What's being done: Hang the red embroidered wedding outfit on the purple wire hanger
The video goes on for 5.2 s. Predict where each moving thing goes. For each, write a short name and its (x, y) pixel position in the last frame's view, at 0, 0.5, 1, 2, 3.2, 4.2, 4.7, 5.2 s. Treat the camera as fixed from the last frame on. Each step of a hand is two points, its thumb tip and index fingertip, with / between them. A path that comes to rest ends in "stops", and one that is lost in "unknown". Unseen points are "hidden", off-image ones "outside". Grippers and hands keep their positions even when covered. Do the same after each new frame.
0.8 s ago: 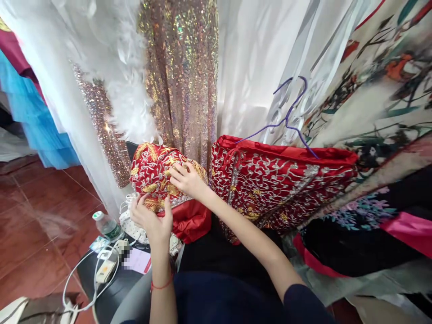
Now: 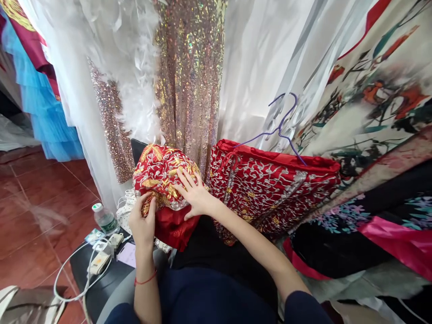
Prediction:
red and gold embroidered jacket: (167, 187) (190, 176) (196, 174) (209, 154) (223, 146) (208, 171) (205, 178) (203, 172)
left hand: (155, 198)/(152, 193) (195, 184)/(195, 168) (203, 139)/(198, 140) (227, 128)/(225, 126) (211, 154)/(209, 155) (244, 134)/(235, 143) (234, 132)/(230, 136) (203, 153)/(200, 157)
right hand: (184, 213)/(174, 185) (201, 166)/(192, 159) (211, 145)/(208, 138) (240, 122)/(236, 122) (265, 116)/(256, 119) (262, 120)/(261, 129) (240, 141)/(239, 145) unknown

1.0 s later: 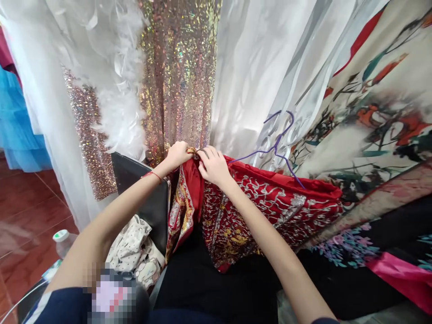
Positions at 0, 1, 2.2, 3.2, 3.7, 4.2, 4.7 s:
red and gold embroidered jacket: (184, 193) (200, 171) (215, 163) (199, 192) (194, 199) (192, 191) hidden
left hand: (193, 154)/(188, 155) (219, 144)/(217, 141) (202, 171)/(199, 172) (237, 151)/(228, 159) (226, 148)/(223, 152) (193, 170)/(189, 174) (197, 172)/(194, 175)
right hand: (201, 162)/(198, 154) (233, 138)/(228, 137) (259, 134)/(249, 136) (256, 138)/(255, 147) (233, 159)/(232, 163) unknown

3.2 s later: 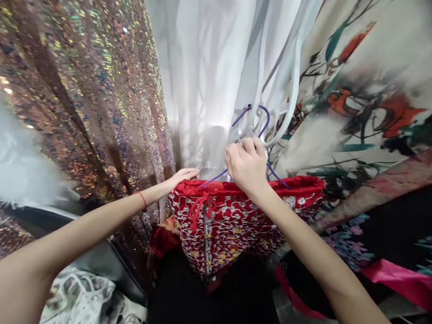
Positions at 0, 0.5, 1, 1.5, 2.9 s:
red and gold embroidered jacket: (165, 236) (162, 243) (156, 231) hidden (177, 199)
left hand: (207, 164)/(198, 174) (193, 161)/(190, 167) (153, 201)/(151, 206) (160, 202)/(157, 205) (223, 150)/(215, 158)
right hand: (227, 147)/(227, 157) (204, 178)/(203, 182) unknown

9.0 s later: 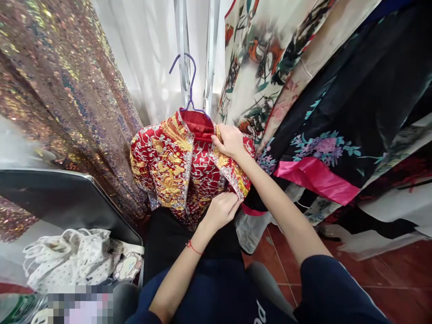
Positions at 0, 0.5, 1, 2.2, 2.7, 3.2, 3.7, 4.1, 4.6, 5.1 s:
red and gold embroidered jacket: (182, 164) (186, 167) (181, 165) (190, 165) (189, 165) (192, 165) (190, 162) (188, 164) stops
left hand: (241, 203)/(236, 210) (239, 207)/(238, 201) (249, 222)/(250, 225) (188, 199)/(188, 203) (182, 190)/(183, 193) (162, 173)/(159, 169) (136, 127)/(139, 131) (145, 150)/(139, 155) (157, 132)/(156, 138) (170, 143)/(165, 135)
right hand: (211, 136)/(215, 133) (213, 133)/(216, 133) (209, 133)/(212, 132) (220, 110)/(216, 117) (202, 129)/(201, 126) (209, 148)/(219, 124) (231, 123)/(227, 126) (225, 129)/(228, 138) (219, 133)/(230, 143) (219, 136)/(225, 133)

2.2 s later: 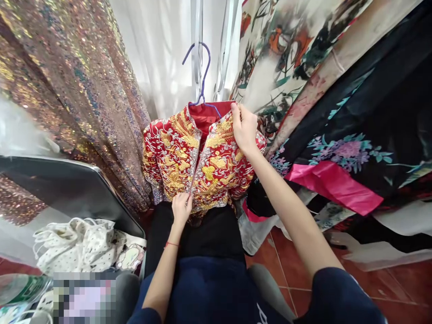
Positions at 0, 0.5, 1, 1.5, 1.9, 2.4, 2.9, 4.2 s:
left hand: (192, 194)/(192, 198) (187, 186)/(188, 188) (167, 167)/(165, 163) (144, 118)/(147, 122) (152, 142)/(146, 147) (166, 124)/(164, 131) (178, 136)/(173, 127) unknown
right hand: (234, 103)/(227, 111) (213, 123)/(211, 120) (219, 144)/(231, 118) (244, 118)/(239, 121) (236, 125)/(238, 135) (231, 128)/(241, 139) (230, 132)/(236, 129) (204, 206)/(201, 206)

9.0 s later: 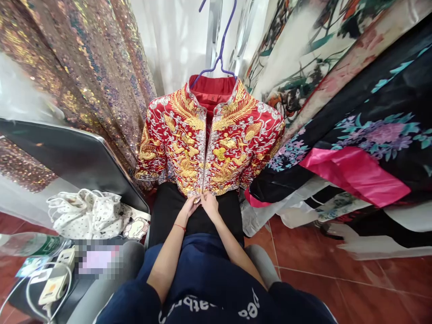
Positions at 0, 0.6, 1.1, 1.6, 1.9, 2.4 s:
red and gold embroidered jacket: (207, 140) (207, 140) (209, 140) (208, 136) (209, 133) (208, 131)
left hand: (198, 191)/(200, 191) (200, 190)/(198, 187) (200, 190)/(194, 187) (204, 166)/(206, 168) stops
right hand: (201, 192)/(201, 191) (198, 168)/(195, 175) (201, 155)/(200, 166) (203, 151)/(199, 161) (204, 133)/(198, 141) (207, 107)/(200, 116)

